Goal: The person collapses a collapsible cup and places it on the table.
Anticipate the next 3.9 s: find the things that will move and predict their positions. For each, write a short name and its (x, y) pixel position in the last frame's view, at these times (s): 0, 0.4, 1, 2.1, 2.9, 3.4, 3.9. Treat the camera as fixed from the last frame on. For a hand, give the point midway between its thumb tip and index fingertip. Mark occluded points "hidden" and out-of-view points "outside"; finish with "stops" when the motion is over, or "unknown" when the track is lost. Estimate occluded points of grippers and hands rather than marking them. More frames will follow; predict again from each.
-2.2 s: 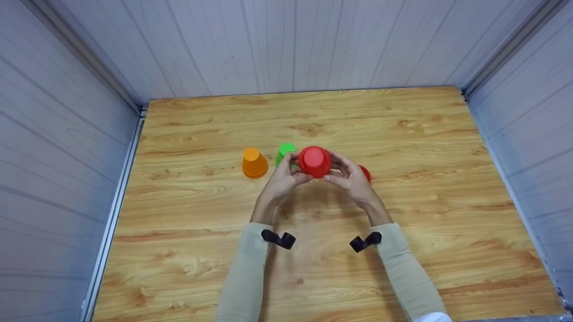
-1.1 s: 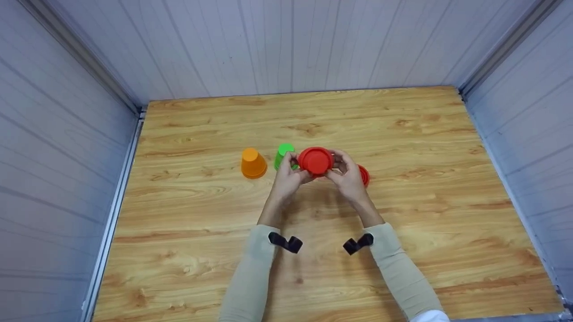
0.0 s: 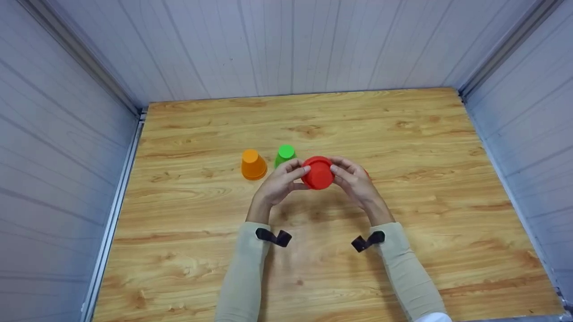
right hand: (326, 163) (322, 171) (320, 172) (320, 176) (321, 168) (321, 166) (321, 163)

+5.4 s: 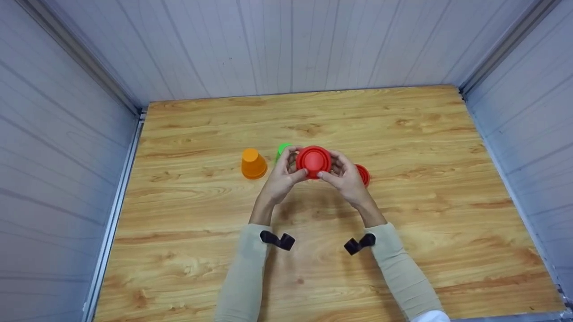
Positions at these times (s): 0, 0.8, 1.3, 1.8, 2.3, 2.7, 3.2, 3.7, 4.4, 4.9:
red collapsible cup: (314, 162) (315, 162) (316, 163) (316, 161) (316, 162) (316, 161) (317, 166) (317, 168) (326, 172) (334, 181)
left hand: (304, 158) (304, 157) (303, 162) (301, 161) (301, 161) (300, 159) (302, 160) (301, 160) (309, 168) (319, 176)
right hand: (317, 161) (318, 160) (321, 164) (325, 162) (327, 162) (327, 160) (330, 160) (329, 162) (337, 166) (344, 173)

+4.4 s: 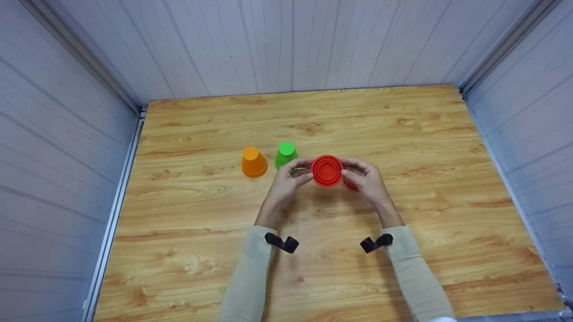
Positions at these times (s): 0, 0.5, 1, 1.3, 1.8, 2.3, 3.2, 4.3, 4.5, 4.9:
red collapsible cup: (327, 171) (335, 179) (335, 188) (335, 192) (337, 197) stops
left hand: (310, 166) (320, 175) (319, 182) (320, 187) (322, 191) (324, 193) (324, 194) (283, 161) (283, 157) (284, 152)
right hand: (338, 164) (345, 172) (344, 181) (344, 186) (346, 190) (348, 192) (350, 193) (356, 182) stops

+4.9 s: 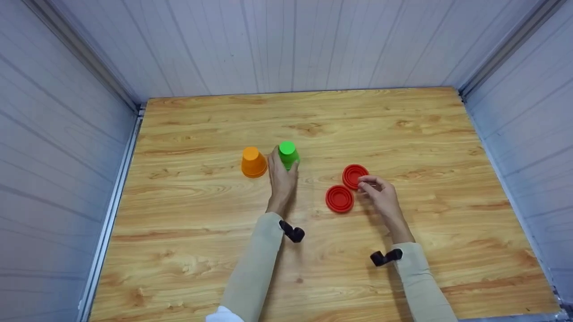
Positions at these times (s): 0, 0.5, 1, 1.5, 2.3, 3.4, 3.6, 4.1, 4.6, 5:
green collapsible cup: (288, 156) (293, 161) (306, 162) (320, 164) (329, 169) (328, 180) (328, 184) (324, 187) (326, 181) (327, 179)
left hand: (284, 152) (289, 154) (301, 154) (316, 155) (319, 158) (317, 170) (316, 173) (314, 176) stops
right hand: (356, 179) (354, 175) (349, 172) (341, 168) (339, 165) (335, 170) (334, 172) (332, 177) (333, 176) (333, 172)

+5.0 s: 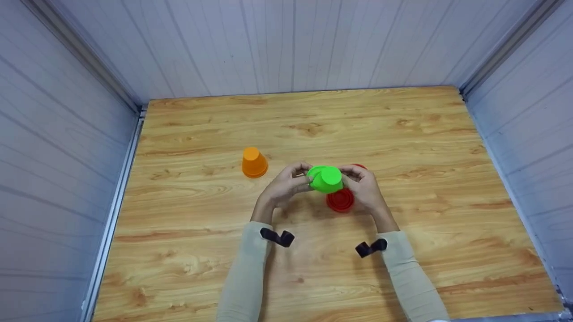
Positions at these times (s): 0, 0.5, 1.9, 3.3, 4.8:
green collapsible cup: (327, 179) (324, 171) (324, 167) (322, 163) (322, 176)
left hand: (312, 174) (308, 169) (316, 168) (312, 161) (314, 169)

